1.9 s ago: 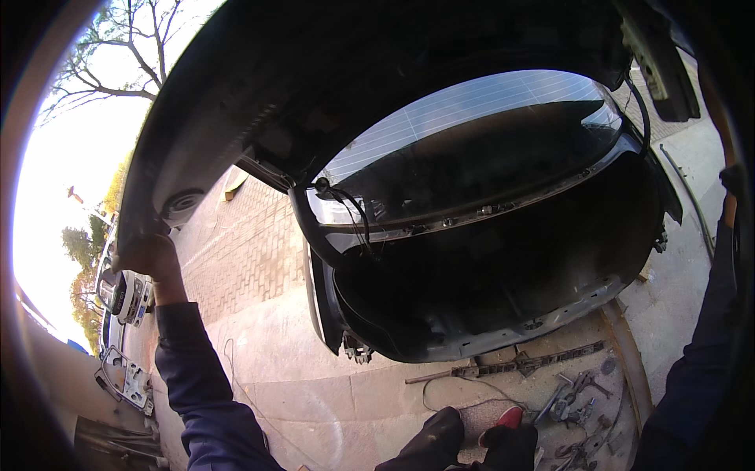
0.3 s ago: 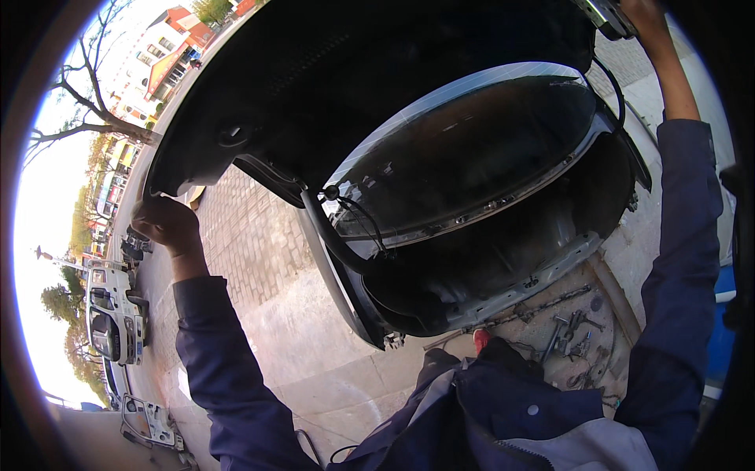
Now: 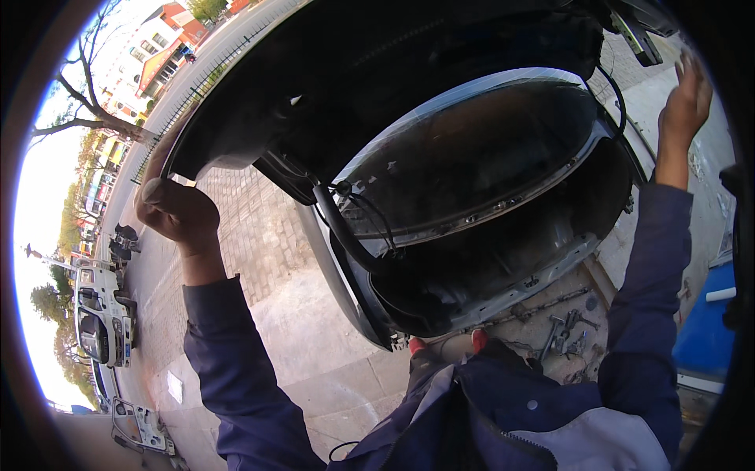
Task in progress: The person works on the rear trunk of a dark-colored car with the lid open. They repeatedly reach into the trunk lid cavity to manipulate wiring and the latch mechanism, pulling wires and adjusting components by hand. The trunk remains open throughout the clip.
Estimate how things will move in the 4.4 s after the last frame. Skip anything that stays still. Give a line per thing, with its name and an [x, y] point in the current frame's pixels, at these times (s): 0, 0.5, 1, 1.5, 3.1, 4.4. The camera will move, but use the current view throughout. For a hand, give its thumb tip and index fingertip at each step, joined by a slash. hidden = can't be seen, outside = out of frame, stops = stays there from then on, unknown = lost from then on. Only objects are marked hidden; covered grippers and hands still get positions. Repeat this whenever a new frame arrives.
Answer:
dark car trunk lid: [372, 65] [330, 94] [332, 91] [335, 90] [333, 44] [333, 44]
black and red wiring harness: [373, 212] [385, 222] [390, 232] [418, 243] [424, 317] [389, 280]
left hand: [152, 181]/[157, 183] [160, 155]/[196, 127] [190, 134]/[198, 114] [163, 173]/[182, 132] [368, 309]/[369, 303] [368, 258]/[385, 248]

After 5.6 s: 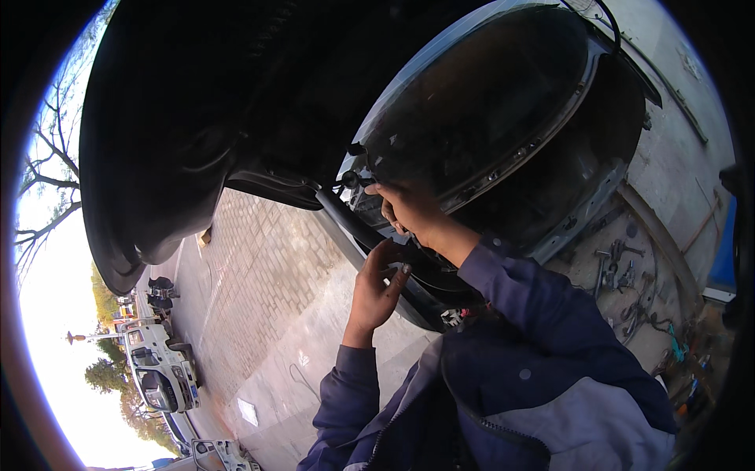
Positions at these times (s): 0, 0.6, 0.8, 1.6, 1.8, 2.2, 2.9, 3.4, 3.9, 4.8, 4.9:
black and red wiring harness: [383, 212] [449, 208] [458, 212] [456, 203] [454, 200] [460, 201] [465, 202] [460, 196] stops
left hand: [405, 266]/[391, 240] [308, 152]/[286, 114] [306, 144]/[286, 109] [279, 137]/[270, 129] [289, 141]/[289, 128] [319, 189]/[313, 168] [317, 179]/[314, 167] [326, 195]/[325, 198] [329, 186]/[331, 190] [320, 176]/[318, 171] [318, 176]/[316, 172]
right hand: [378, 183]/[367, 197] [347, 187]/[349, 204] [343, 188]/[343, 202] [335, 186]/[328, 196] [338, 184]/[333, 196] [330, 186]/[335, 195] [324, 185]/[329, 197] [311, 171]/[317, 175] [309, 173]/[322, 177] [350, 193]/[340, 190] [352, 193]/[341, 188]

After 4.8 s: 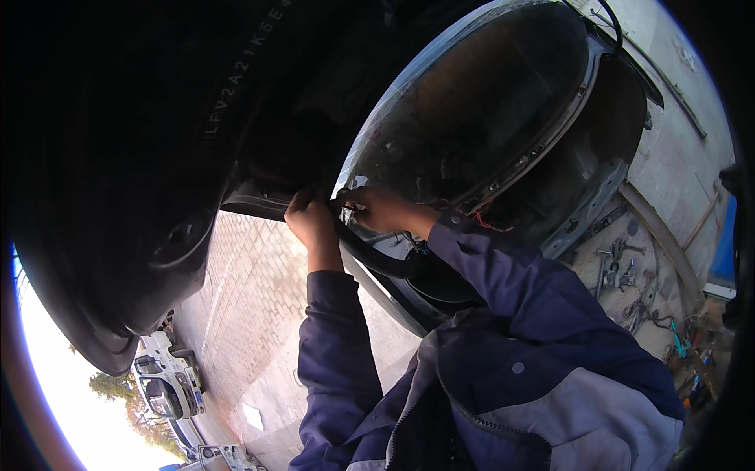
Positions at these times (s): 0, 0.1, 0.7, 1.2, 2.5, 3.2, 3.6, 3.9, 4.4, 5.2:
dark car trunk lid: [195, 100] [195, 100] [195, 100] [195, 100] [195, 100] [340, 59] [336, 69] [309, 85] [219, 117] [219, 117]
black and red wiring harness: [454, 210] [458, 212] [447, 208] [444, 209] [394, 237] [427, 222] [422, 225] [432, 224] [451, 219] [453, 216]
left hand: [316, 191]/[314, 186] [315, 191]/[312, 186] [318, 193]/[310, 188] [316, 193]/[309, 191] [319, 172]/[318, 174] [333, 175]/[334, 167] [335, 173]/[336, 165] [334, 171]/[334, 165] [324, 170]/[327, 170] [314, 174]/[318, 178]
right hand: [348, 208]/[338, 205] [350, 208]/[338, 203] [356, 210]/[342, 201] [355, 210]/[342, 201] [293, 165]/[283, 148] [321, 135]/[316, 125] [324, 134]/[317, 123] [293, 134]/[283, 121] [349, 197]/[348, 185] [361, 198]/[357, 192]

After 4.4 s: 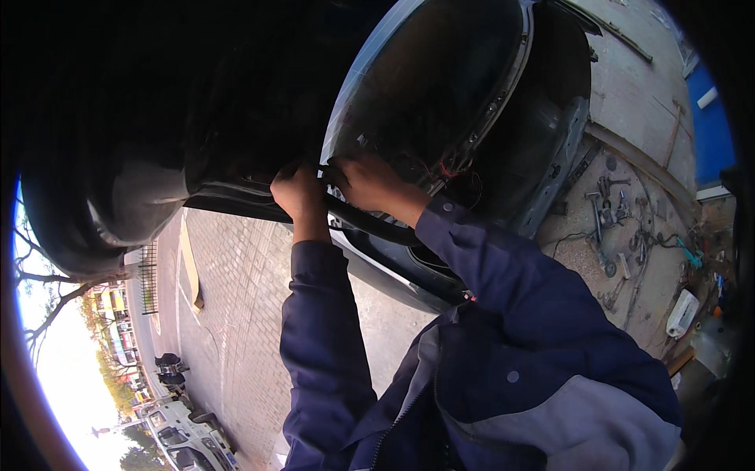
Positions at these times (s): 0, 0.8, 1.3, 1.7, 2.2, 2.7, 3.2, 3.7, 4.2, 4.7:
black and red wiring harness: [442, 174] [443, 172] [442, 171] [447, 171] [447, 177] [428, 174] [428, 171] [422, 178] [414, 176] [431, 174]
left hand: [304, 158]/[306, 160] [294, 166]/[299, 170] [297, 163]/[307, 169] [305, 163]/[311, 175] [304, 162]/[306, 167] [290, 162]/[304, 172] [296, 164]/[306, 169] [298, 166]/[293, 172] [300, 173]/[292, 173] [305, 172]/[298, 184]
right hand: [335, 175]/[331, 164] [348, 175]/[342, 169] [340, 174]/[339, 171] [340, 177]/[340, 169] [319, 169]/[317, 163] [304, 156]/[303, 150] [311, 161]/[310, 154] [320, 170]/[322, 168] [308, 172]/[311, 168] [327, 182]/[327, 176]

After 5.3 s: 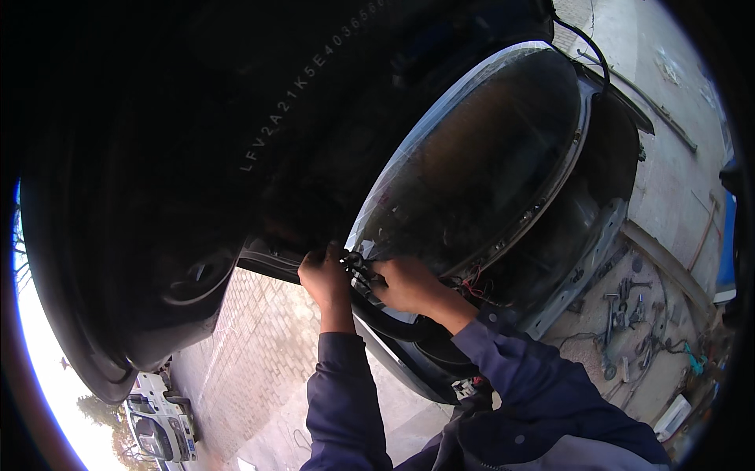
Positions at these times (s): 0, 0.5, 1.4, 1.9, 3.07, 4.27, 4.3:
dark car trunk lid: [242, 124] [242, 124] [328, 117] [340, 102] [278, 155] [300, 137] [298, 136]
black and red wiring harness: [458, 283] [470, 276] [395, 282] [398, 283] [387, 280] [401, 282] [401, 281]
left hand: [331, 243]/[334, 253] [329, 243]/[330, 252] [337, 236]/[343, 241] [341, 233]/[346, 238] [338, 226]/[343, 227] [337, 232]/[343, 239] [334, 232]/[339, 239]
right hand: [376, 285]/[377, 277] [334, 254]/[318, 226] [307, 226]/[300, 214] [309, 215]/[303, 204] [265, 219]/[267, 200] [268, 196]/[273, 196] [267, 197]/[273, 198]

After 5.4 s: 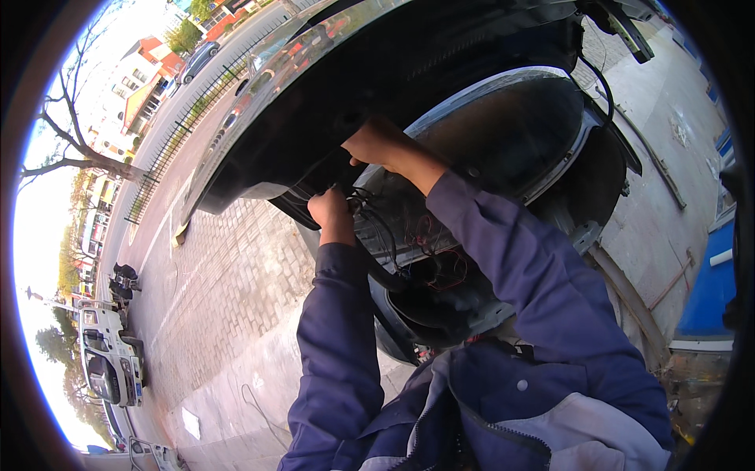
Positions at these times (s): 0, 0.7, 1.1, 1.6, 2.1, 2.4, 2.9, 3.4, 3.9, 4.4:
dark car trunk lid: [360, 71] [360, 73] [375, 72] [373, 75] [373, 81] [377, 83] [369, 83] stops
left hand: [336, 180]/[337, 190] [335, 182]/[342, 182] [339, 174]/[347, 180] [357, 181]/[365, 185] [359, 164]/[347, 184] [343, 182]/[342, 186] [350, 175]/[356, 184] [334, 183]/[330, 192] [333, 184]/[327, 190] [340, 198]/[333, 188]
right hand: [321, 131]/[331, 142] [333, 127]/[337, 137] [347, 133]/[358, 145] [357, 132]/[368, 146] [363, 129]/[377, 145] [362, 135]/[381, 150] [359, 145]/[376, 162] [362, 145]/[381, 163] [350, 128]/[360, 143] [374, 131]/[384, 150]

